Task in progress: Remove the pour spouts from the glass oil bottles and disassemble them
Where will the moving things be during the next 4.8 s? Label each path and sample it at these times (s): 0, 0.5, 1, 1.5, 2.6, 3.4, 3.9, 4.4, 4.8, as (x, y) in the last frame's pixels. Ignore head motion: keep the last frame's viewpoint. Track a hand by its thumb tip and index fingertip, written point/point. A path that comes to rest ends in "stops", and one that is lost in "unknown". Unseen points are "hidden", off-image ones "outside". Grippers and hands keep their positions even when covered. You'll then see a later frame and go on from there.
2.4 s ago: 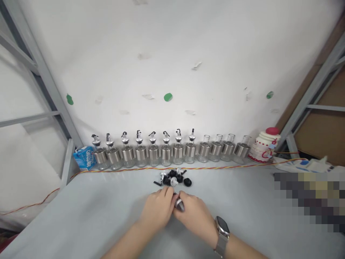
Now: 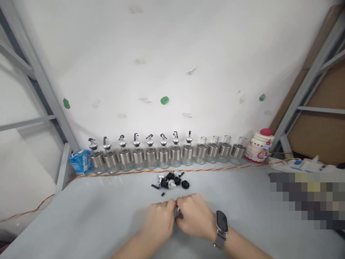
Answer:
silver pour spout with black lever: (178, 212) (178, 212) (177, 210) (178, 206) (180, 199) (180, 201) (178, 203) (181, 203) (183, 200)
left hand: (170, 209)/(173, 211) (169, 214)/(173, 214) (169, 212)/(172, 213) (172, 199)/(170, 202) (171, 191)/(173, 196) (175, 196)/(173, 207) (178, 198)/(173, 210) (179, 197)/(174, 209) (178, 195)/(174, 206)
right hand: (180, 214)/(180, 212) (179, 214)/(179, 212) (179, 212)/(179, 210) (178, 206)/(179, 207) (179, 199)/(179, 202) (180, 199)/(179, 203) (182, 200)/(180, 202) (181, 202)/(180, 206) (181, 201)/(178, 210)

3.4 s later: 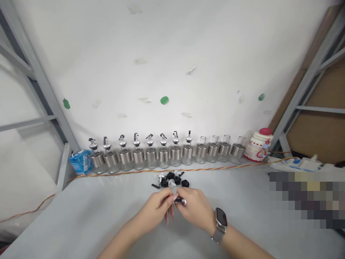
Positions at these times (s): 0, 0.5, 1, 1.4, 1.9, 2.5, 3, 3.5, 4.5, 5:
silver pour spout with black lever: (180, 201) (178, 203) (181, 202) (182, 199) (182, 201) (181, 199) (178, 202) (173, 187) (174, 196) (173, 197)
left hand: (175, 196)/(173, 207) (178, 198)/(173, 210) (179, 196)/(174, 209) (178, 194)/(174, 205) (179, 195)/(174, 208) (181, 194)/(175, 207) (174, 195)/(171, 205) (178, 192)/(181, 188) (177, 202)/(178, 192) (176, 197)/(178, 201)
right hand: (180, 199)/(179, 202) (182, 200)/(180, 202) (181, 201)/(180, 206) (181, 201)/(178, 209) (181, 201)/(180, 207) (184, 196)/(182, 200) (177, 208)/(176, 208) (173, 202)/(175, 174) (178, 185)/(185, 198) (178, 180)/(183, 199)

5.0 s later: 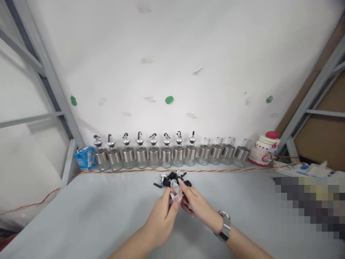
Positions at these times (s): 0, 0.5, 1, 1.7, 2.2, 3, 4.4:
silver pour spout with black lever: (176, 196) (169, 196) (168, 205) (173, 195) (173, 197) (169, 207) (167, 203)
left hand: (179, 197)/(180, 201) (165, 185)/(167, 198) (164, 188)/(165, 203) (167, 181)/(177, 206) (180, 205)/(181, 199) (168, 211)/(171, 211) (161, 206)/(164, 206)
right hand: (181, 180)/(186, 200) (176, 192)/(176, 203) (173, 203)/(181, 214) (181, 183)/(185, 199) (181, 187)/(186, 199) (171, 214)/(170, 196) (172, 196)/(178, 210)

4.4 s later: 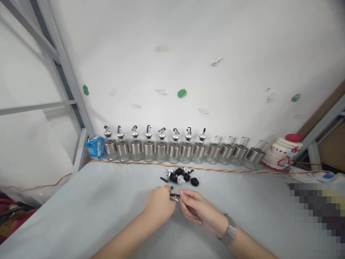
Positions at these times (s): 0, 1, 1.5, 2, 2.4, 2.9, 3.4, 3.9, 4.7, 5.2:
silver pour spout with black lever: (174, 197) (174, 198) (175, 196) (178, 197) (177, 193) (181, 197) (181, 192) (180, 199) (182, 201) (176, 189)

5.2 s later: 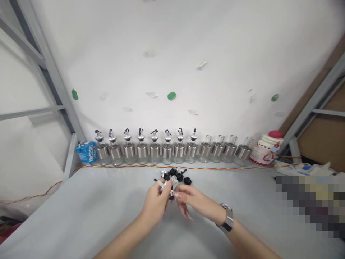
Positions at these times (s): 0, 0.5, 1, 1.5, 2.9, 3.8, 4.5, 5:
silver pour spout with black lever: (168, 190) (168, 186) (167, 186) (171, 182) (171, 202) stops
left hand: (172, 181)/(169, 192) (171, 180)/(168, 191) (172, 179)/(174, 178) (175, 184)/(175, 176) (176, 186)/(175, 204) (177, 187)/(171, 205) (177, 185)/(170, 200) (177, 184)/(169, 198)
right hand: (174, 192)/(176, 203) (176, 194)/(178, 196) (174, 197)/(173, 201) (183, 182)/(183, 189) (179, 199)/(178, 207) (182, 209)/(180, 220) (181, 209)/(179, 218) (177, 207)/(175, 216)

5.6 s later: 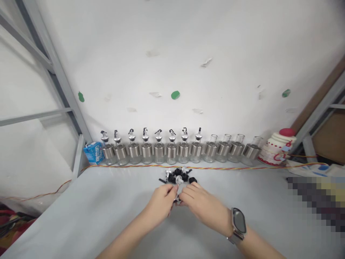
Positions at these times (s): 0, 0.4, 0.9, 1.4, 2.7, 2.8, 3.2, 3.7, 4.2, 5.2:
silver pour spout with black lever: (177, 199) (177, 205) (175, 203) (177, 193) (180, 191) (180, 190) (181, 188) (180, 186) (178, 185) (185, 200)
left hand: (178, 186)/(175, 199) (179, 187)/(172, 201) (180, 184)/(174, 197) (176, 182)/(174, 197) (180, 184)/(180, 179) (179, 183)/(180, 182) (175, 180)/(179, 180) (181, 191)/(177, 180) (180, 190)/(174, 181) (179, 193)/(179, 199)
right hand: (183, 200)/(184, 206) (183, 210)/(177, 213) (182, 213)/(176, 213) (179, 197)/(179, 198) (179, 195)/(176, 183) (179, 195)/(176, 183) (181, 194)/(177, 181) (186, 194)/(178, 179) (184, 193)/(178, 175) (185, 198)/(183, 202)

